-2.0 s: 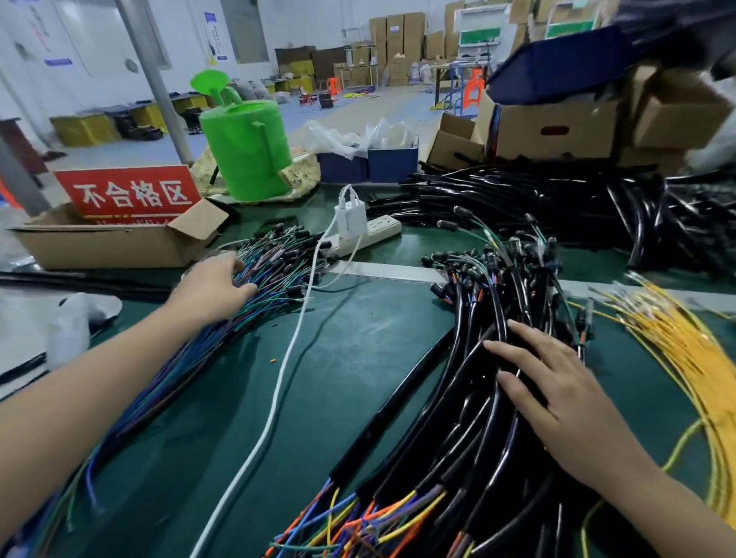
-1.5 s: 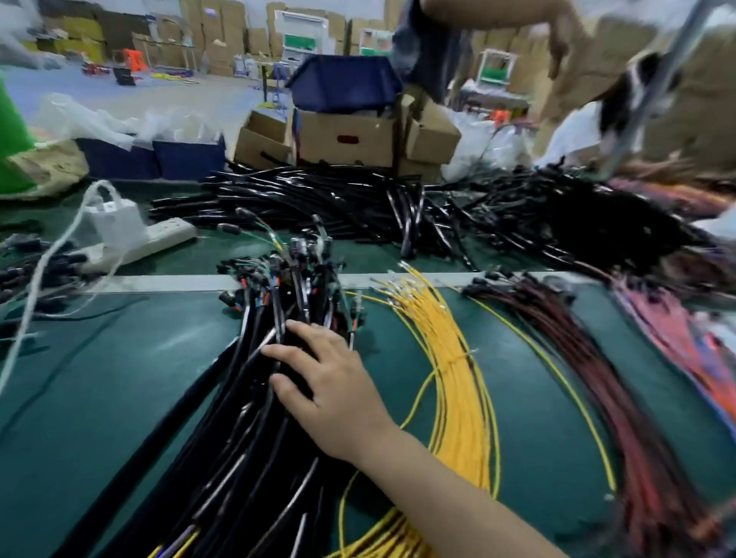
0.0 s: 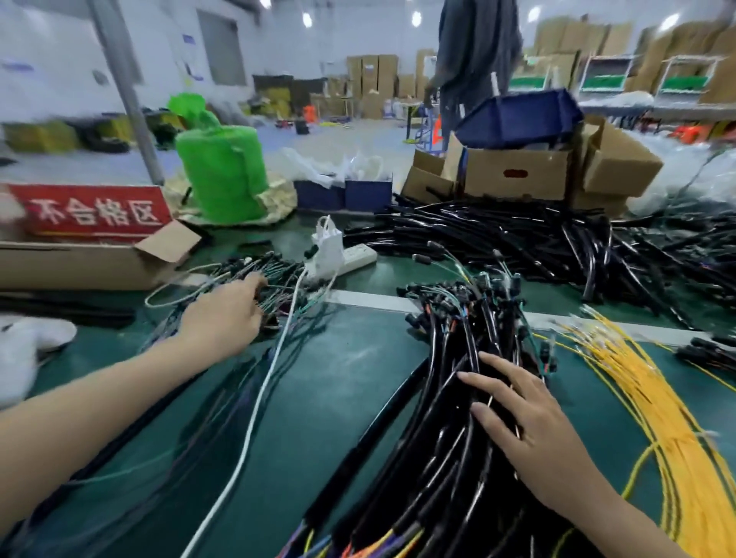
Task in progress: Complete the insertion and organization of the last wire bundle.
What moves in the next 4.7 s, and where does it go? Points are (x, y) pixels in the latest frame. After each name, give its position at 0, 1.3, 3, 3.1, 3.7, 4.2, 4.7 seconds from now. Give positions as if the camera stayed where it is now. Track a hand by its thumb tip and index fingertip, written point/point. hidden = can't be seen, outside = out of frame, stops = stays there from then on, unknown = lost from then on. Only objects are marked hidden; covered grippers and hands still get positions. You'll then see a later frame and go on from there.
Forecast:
multicolored wire bundle: hidden (276, 178) (522, 343) (553, 284) (517, 362) (509, 366) (502, 367)
left hand: (258, 306)/(264, 282) outside/(326, 11) unknown
right hand: (472, 401)/(455, 376) (478, 414)/(458, 376) (645, 187)/(643, 189) (596, 158)/(589, 165) outside (588, 350)/(602, 368) (534, 332)/(536, 346)

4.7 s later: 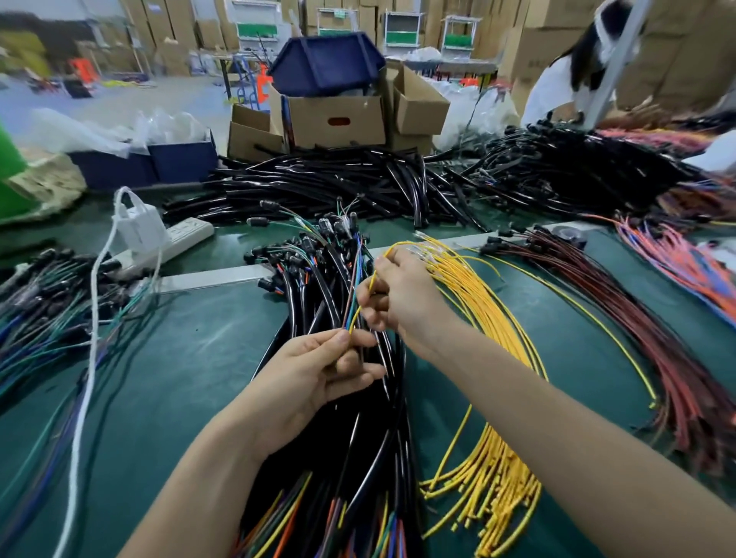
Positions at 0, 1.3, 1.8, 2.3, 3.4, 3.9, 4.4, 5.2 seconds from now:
multicolored wire bundle: (354, 299) (361, 290) (353, 292) (344, 291) (367, 291) (364, 295) (362, 299) (368, 294)
left hand: (351, 331)/(374, 344) (353, 337)/(368, 361) (342, 335)/(360, 349) (340, 334)/(359, 341) (340, 333)/(349, 361) unknown
right hand: (375, 260)/(378, 272) (527, 244)/(530, 244) unknown

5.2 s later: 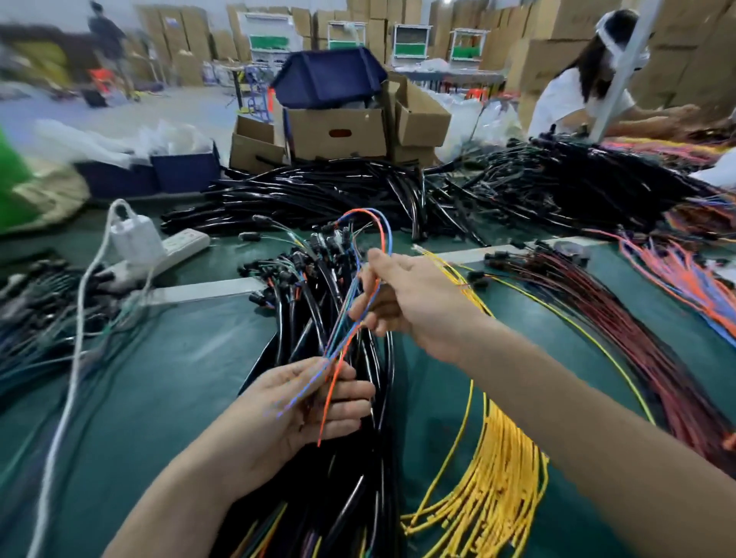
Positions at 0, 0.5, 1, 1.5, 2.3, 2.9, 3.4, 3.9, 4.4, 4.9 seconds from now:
multicolored wire bundle: (348, 316) (354, 317) (388, 278) (401, 287) (442, 279) (468, 301) (472, 303) (458, 325) (448, 330) (457, 326)
left hand: (334, 366)/(358, 379) (338, 376)/(370, 375) (369, 331)/(351, 366) (352, 273)/(354, 274) (420, 240)/(433, 233) (477, 249)/(484, 236) (469, 261)/(473, 254) (426, 234)/(406, 232) unknown
right hand: (369, 249)/(368, 284) (384, 265)/(380, 295) (342, 332)/(324, 287) (394, 305)/(386, 282) (433, 273)/(436, 258) (492, 272)/(475, 270) (487, 269)/(488, 265) (464, 295)/(472, 290) (465, 294)/(470, 292) (426, 293)/(422, 265)

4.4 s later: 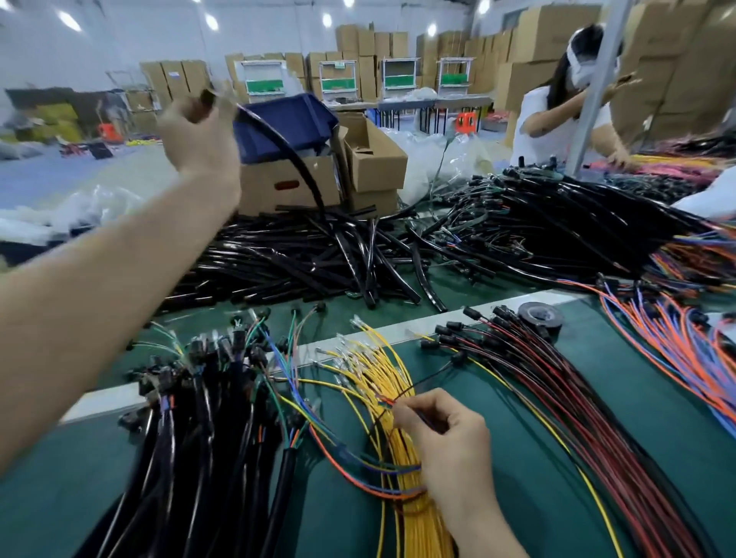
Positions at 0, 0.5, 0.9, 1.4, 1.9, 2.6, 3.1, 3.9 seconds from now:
multicolored wire bundle: (362, 466) outside outside outside outside outside outside outside
right hand: (391, 406)/(393, 407) outside/(130, 548) outside outside unknown

